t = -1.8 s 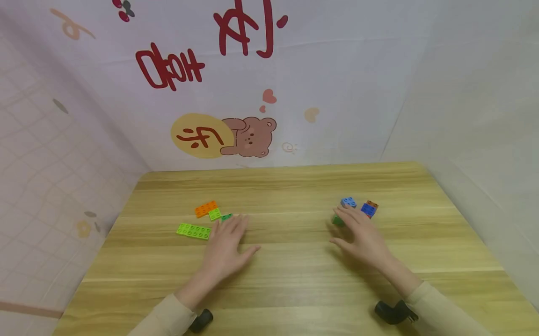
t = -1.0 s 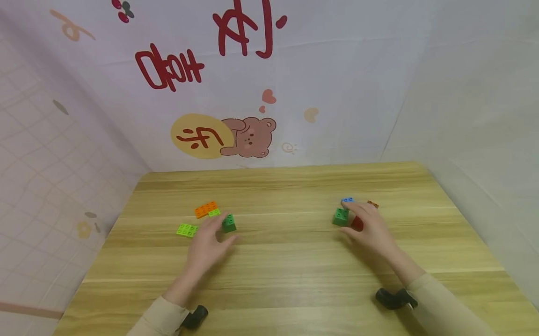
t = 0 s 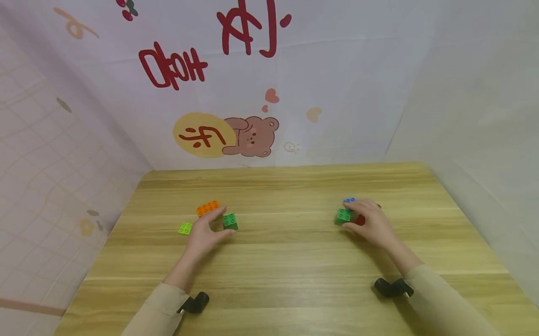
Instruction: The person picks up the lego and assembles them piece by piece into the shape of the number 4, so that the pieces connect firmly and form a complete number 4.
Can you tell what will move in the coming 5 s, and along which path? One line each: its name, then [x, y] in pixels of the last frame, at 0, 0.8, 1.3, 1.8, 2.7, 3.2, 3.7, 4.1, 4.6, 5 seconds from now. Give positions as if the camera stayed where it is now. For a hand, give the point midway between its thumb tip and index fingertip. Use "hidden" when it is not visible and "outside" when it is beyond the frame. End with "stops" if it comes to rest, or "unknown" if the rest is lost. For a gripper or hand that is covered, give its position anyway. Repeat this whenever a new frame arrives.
green square lego brick: [230, 222] [230, 221] [232, 222] [234, 223] [251, 222] [269, 222] [285, 221] [291, 224] stops
green square lego brick: [343, 217] [342, 216] [338, 216] [324, 222] [304, 230] [295, 231] [291, 232] [290, 236] stops
left hand: [229, 220] [230, 220] [231, 222] [233, 223] [252, 223] [271, 221] [287, 223] [294, 224] stops
right hand: [345, 216] [346, 216] [340, 217] [326, 224] [304, 231] [295, 232] stops

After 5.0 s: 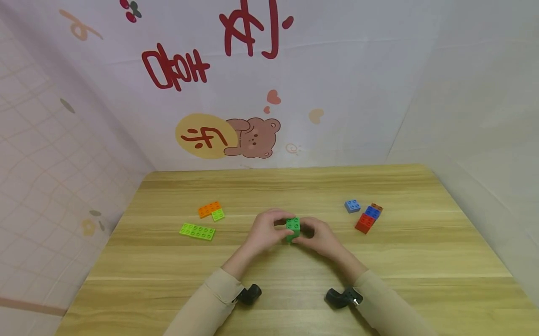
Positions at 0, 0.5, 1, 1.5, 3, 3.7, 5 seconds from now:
left hand: [296, 226] [296, 226] [296, 227] [296, 226] [229, 219] [209, 228] [212, 233]

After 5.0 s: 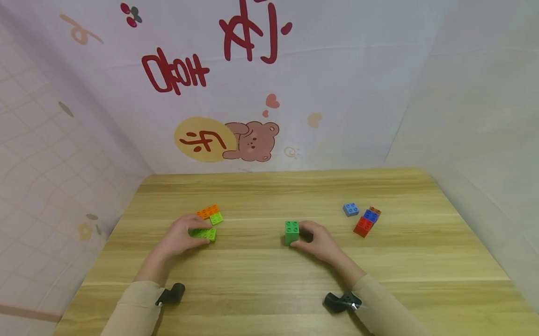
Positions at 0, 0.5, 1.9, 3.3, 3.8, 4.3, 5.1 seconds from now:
long lime green lego plate: [204, 233] [216, 229] [280, 221] [287, 224] stops
left hand: [210, 237] [223, 233] [288, 223] [296, 227] stops

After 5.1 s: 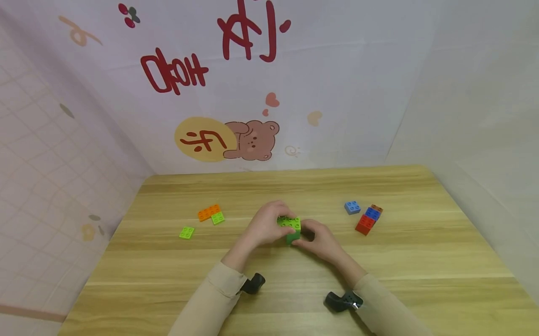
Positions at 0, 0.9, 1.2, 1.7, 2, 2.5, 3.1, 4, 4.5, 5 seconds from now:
left hand: [297, 226] [287, 218] [272, 215] [252, 214] [243, 214] [222, 214] [208, 211] stops
right hand: [293, 237] [293, 238] [293, 238] [293, 238] [293, 238] [298, 234] [298, 225] stops

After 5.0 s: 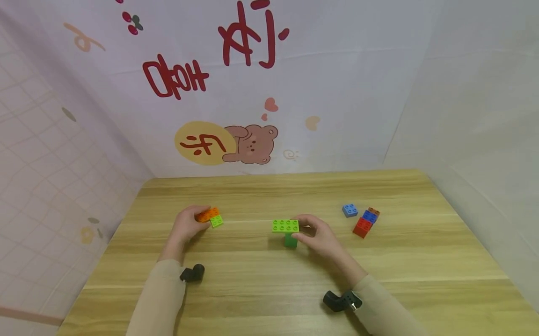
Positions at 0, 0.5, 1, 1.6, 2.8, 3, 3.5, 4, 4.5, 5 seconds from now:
orange lego plate: [208, 215] [209, 214] [206, 212] [222, 207] [270, 221] [271, 223] stops
left hand: [208, 216] [210, 214] [207, 212] [224, 209] [274, 223] [276, 224] stops

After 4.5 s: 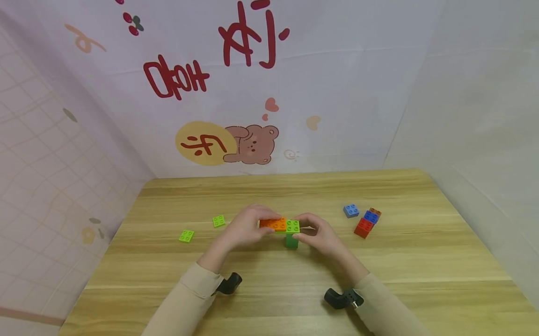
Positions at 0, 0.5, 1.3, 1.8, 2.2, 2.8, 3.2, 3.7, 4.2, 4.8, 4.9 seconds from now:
left hand: [279, 226] [279, 226] [279, 226] [278, 226] [279, 226] [277, 224] [265, 221] [247, 219] [220, 220] [192, 221] [190, 222]

